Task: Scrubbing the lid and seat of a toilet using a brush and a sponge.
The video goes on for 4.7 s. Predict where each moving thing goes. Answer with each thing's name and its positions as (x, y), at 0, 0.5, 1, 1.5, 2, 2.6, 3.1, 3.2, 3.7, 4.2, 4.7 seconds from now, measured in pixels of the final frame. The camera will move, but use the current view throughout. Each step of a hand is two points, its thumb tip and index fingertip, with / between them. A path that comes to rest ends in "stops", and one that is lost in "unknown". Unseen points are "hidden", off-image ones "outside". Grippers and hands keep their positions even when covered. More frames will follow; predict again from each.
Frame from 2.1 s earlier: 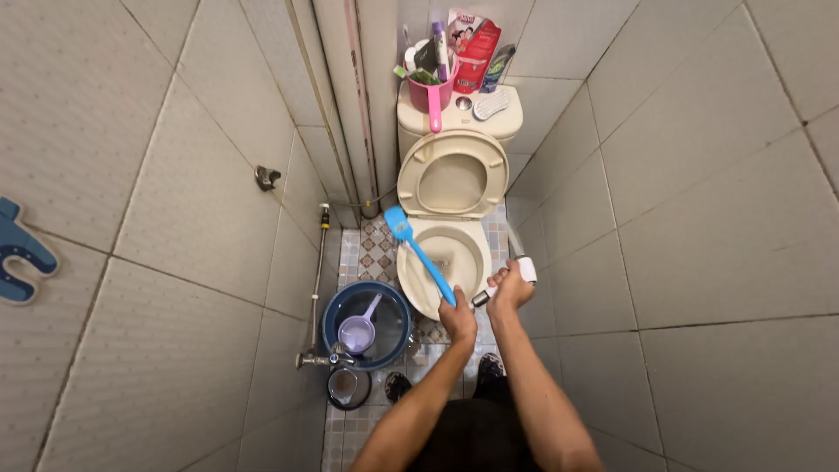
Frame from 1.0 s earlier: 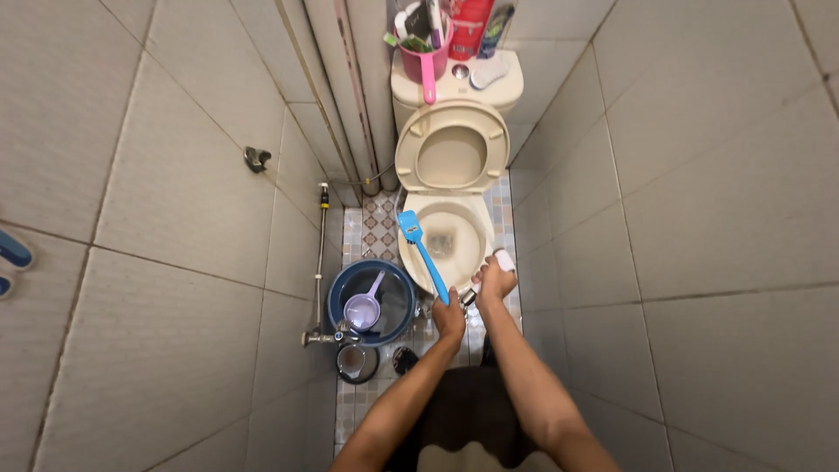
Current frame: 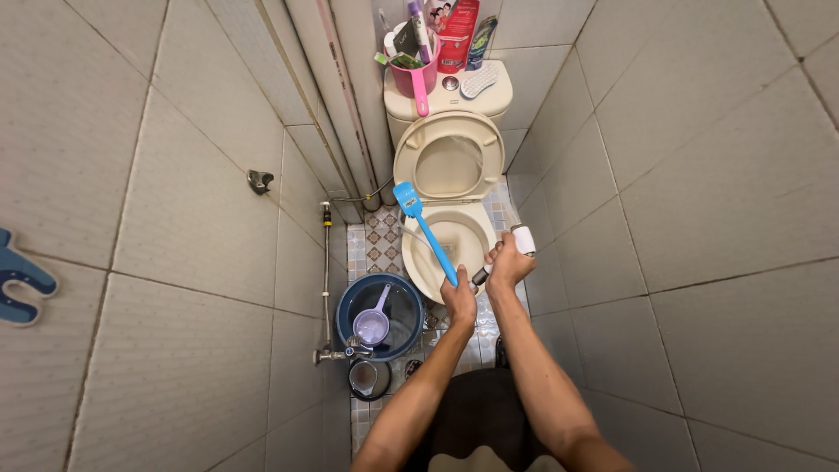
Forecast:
blue toilet brush: (426, 231) (426, 229) (426, 227) (440, 214) (440, 213) (454, 216) (456, 216) (455, 219) (454, 217) (456, 214) (447, 214)
white bidet sprayer with hose: (511, 250) (513, 247) (496, 234) (506, 213) (509, 212) (517, 213) (517, 211) (518, 211) (516, 215) (520, 222) (520, 222)
left hand: (463, 265)/(468, 276) (464, 263)/(470, 274) (463, 259)/(468, 271) (473, 243)/(481, 253) (471, 243)/(478, 255) (483, 246)/(488, 256) stops
right hand: (503, 232)/(501, 245) (503, 229)/(500, 241) (485, 221)/(480, 233) (497, 203)/(499, 210) (500, 204)/(501, 212) (508, 205)/(506, 215) stops

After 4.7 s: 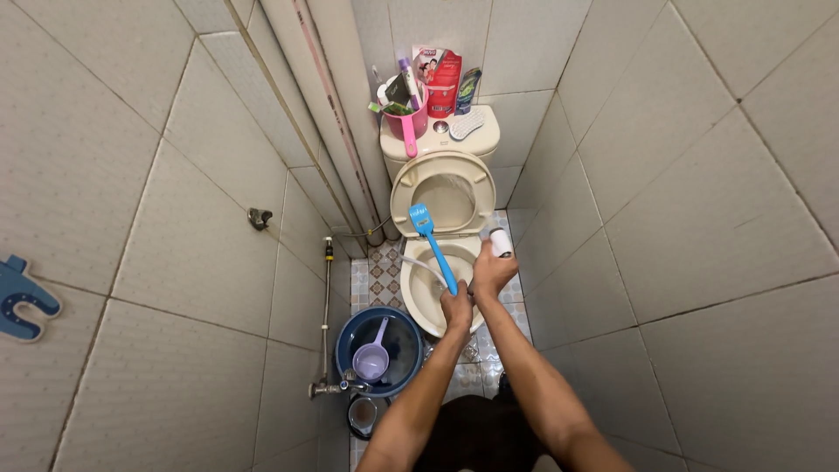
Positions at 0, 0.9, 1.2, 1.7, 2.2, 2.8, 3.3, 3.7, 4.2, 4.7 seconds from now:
blue toilet brush: (434, 246) (451, 247) (455, 253) (459, 243) (425, 250) (427, 249) (439, 244) (457, 255) (441, 255) (430, 255)
white bidet sprayer with hose: (498, 253) (511, 260) (520, 266) (524, 262) (483, 252) (491, 251) (502, 252) (518, 273) (495, 262) (484, 260)
left hand: (465, 279)/(470, 291) (477, 283)/(482, 294) (481, 291)/(484, 301) (482, 284)/(487, 294) (458, 285)/(464, 295) (460, 280)/(466, 290) (467, 281)/(473, 290) (478, 294)/(481, 304) (467, 292)/(475, 301) (460, 292)/(467, 301)
right hand: (487, 242)/(488, 250) (502, 248)/(497, 259) (512, 255)/(505, 265) (516, 245)/(509, 256) (469, 243)/(473, 248) (482, 239)/(479, 249) (493, 239)/(491, 250) (513, 260)/(506, 268) (481, 251)/(478, 263) (476, 246)/(474, 259)

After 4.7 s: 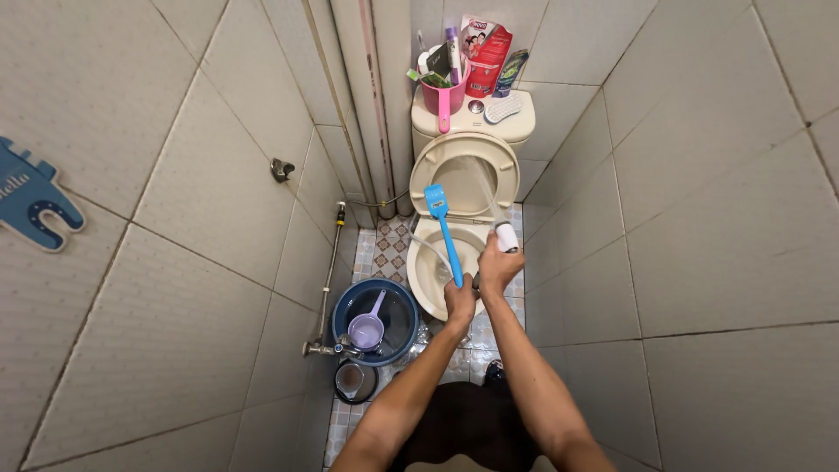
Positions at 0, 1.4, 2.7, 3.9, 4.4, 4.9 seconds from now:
blue toilet brush: (446, 233) (476, 250) (437, 247) (436, 234) (456, 225) (453, 221)
white bidet sprayer with hose: (502, 246) (533, 277) (502, 264) (503, 251) (527, 251) (523, 247)
left hand: (470, 275)/(475, 285) (488, 291)/(489, 303) (463, 291)/(468, 301) (465, 280)/(468, 288) (477, 272)/(481, 281) (475, 270)/(477, 280)
right hand: (497, 231)/(492, 244) (528, 265)/(524, 269) (493, 253)/(490, 260) (491, 235)/(485, 247) (517, 233)/(511, 243) (513, 231)/(506, 240)

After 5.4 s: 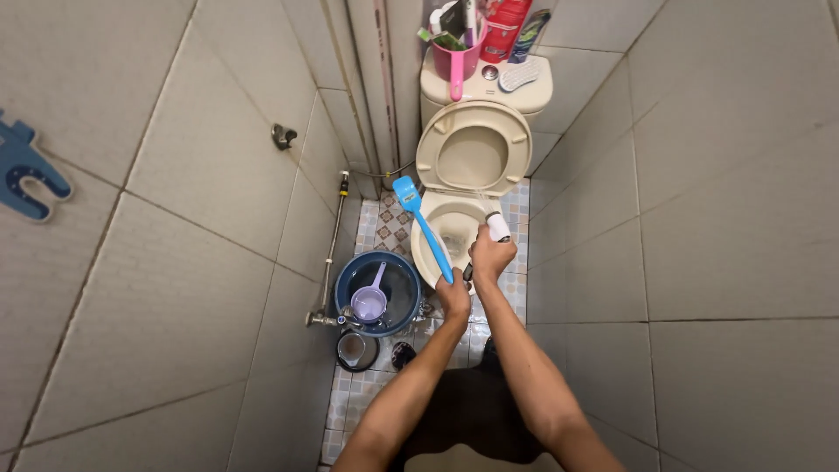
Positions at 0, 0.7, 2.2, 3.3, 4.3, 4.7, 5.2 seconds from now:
blue toilet brush: (423, 228) (439, 246) (457, 227) (451, 221) (457, 224) (458, 216) (466, 207)
white bidet sprayer with hose: (494, 237) (511, 261) (524, 257) (522, 244) (522, 244) (523, 241) (527, 231)
left hand: (457, 267)/(463, 277) (466, 283)/(471, 293) (475, 273)/(478, 283) (473, 266)/(476, 276) (476, 268)/(478, 280) (477, 262)/(479, 271) (484, 255)/(487, 266)
right hand: (483, 227)/(478, 236) (505, 251)/(499, 258) (518, 243)/(509, 252) (515, 233)/(507, 243) (516, 233)/(508, 242) (522, 230)/(514, 239) (520, 220)/(513, 229)

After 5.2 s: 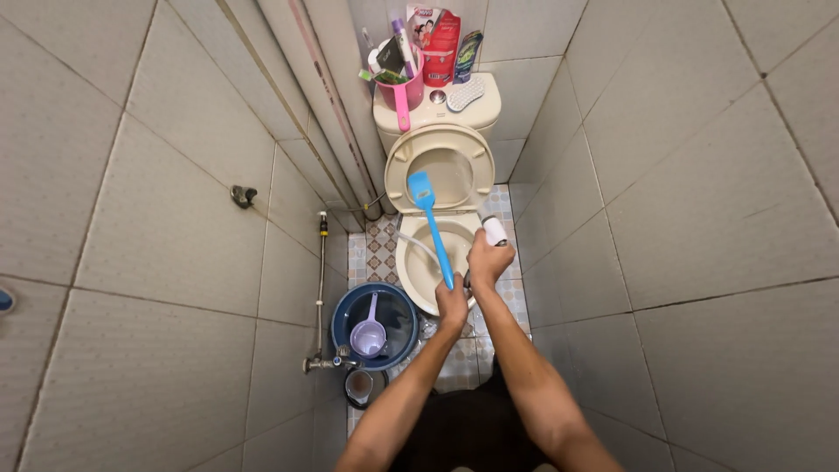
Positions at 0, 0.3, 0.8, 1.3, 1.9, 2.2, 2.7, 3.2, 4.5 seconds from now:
blue toilet brush: (433, 227) (433, 226) (428, 217) (442, 230) (456, 218) (450, 232) (420, 245) (405, 277) (447, 247)
white bidet sprayer with hose: (492, 241) (497, 237) (488, 223) (503, 228) (516, 232) (519, 247) (478, 251) (461, 272) (515, 281)
left hand: (459, 271)/(464, 281) (459, 267)/(465, 276) (461, 259)/(467, 269) (471, 268)/(477, 278) (480, 263)/(485, 273) (476, 271)/(481, 282) (453, 286)/(460, 295) (444, 311)/(452, 318) (465, 299)/(469, 309)
right hand: (482, 232)/(478, 242) (490, 229)/(486, 235) (480, 215)/(480, 222) (494, 222)/(492, 229) (509, 223)/(503, 232) (510, 236)/(503, 244) (462, 241)/(464, 251) (449, 266)/(447, 275) (507, 268)/(506, 276)

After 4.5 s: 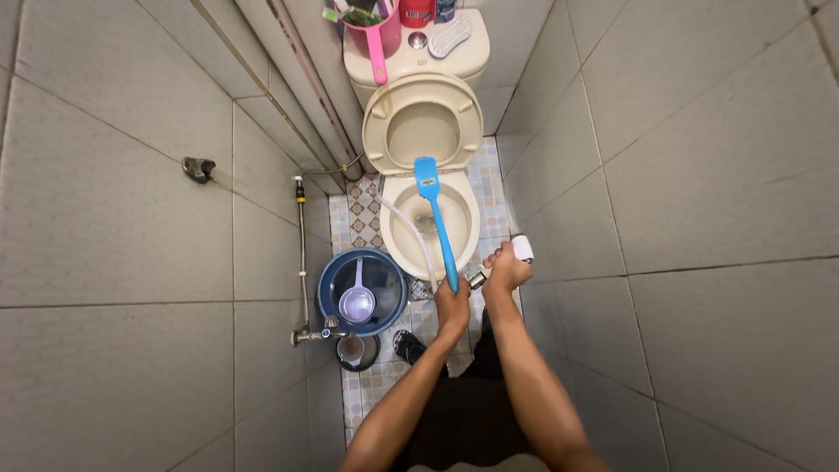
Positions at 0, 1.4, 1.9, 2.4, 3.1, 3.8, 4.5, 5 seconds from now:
blue toilet brush: (438, 220) (414, 251) (372, 288) (366, 286) (412, 294) (437, 265) (426, 284) (409, 259)
white bidet sprayer with hose: (511, 257) (476, 276) (436, 293) (430, 302) (468, 328) (494, 302) (476, 318) (468, 290)
left hand: (458, 276)/(463, 286) (433, 297)/(437, 304) (408, 326)/(413, 334) (396, 334)/(398, 343) (427, 338)/(428, 350) (450, 317)/(450, 328) (436, 332)/(435, 344) (424, 309)/(423, 320)
right hand: (503, 243)/(502, 253) (468, 263)/(467, 270) (427, 289)/(423, 295) (420, 298)/(416, 303) (465, 322)/(461, 329) (489, 294)/(487, 299) (472, 312)/(465, 316) (460, 284)/(454, 288)

